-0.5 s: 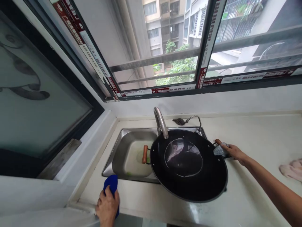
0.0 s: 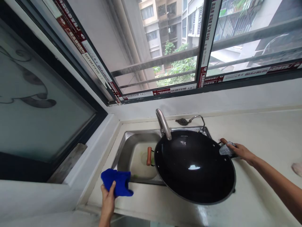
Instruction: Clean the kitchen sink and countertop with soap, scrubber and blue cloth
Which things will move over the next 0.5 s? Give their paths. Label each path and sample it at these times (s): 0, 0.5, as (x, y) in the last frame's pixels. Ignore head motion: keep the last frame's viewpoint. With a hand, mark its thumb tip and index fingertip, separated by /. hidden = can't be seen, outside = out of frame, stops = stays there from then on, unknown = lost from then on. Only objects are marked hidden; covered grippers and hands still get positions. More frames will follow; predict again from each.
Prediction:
blue cloth: (125, 181) (132, 170)

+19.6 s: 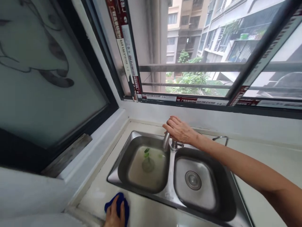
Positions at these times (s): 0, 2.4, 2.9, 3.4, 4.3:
blue cloth: (118, 207) (116, 201) (162, 192) (220, 221) outside
curved steel faucet spout: (169, 128) (169, 112) stops
left hand: (120, 202)/(117, 197) (119, 194)/(115, 192) (150, 184)/(155, 181) (206, 203)/(209, 195) (209, 185)/(201, 182)

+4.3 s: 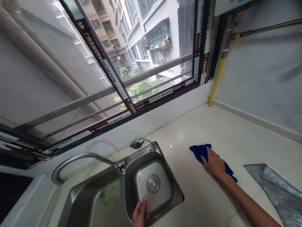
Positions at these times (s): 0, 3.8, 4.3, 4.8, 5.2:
blue cloth: (209, 159) (201, 166) stops
dark scrubber: (136, 144) hidden (118, 215) (115, 217) (121, 212)
right hand: (203, 157)/(206, 150) (191, 162)/(200, 156) stops

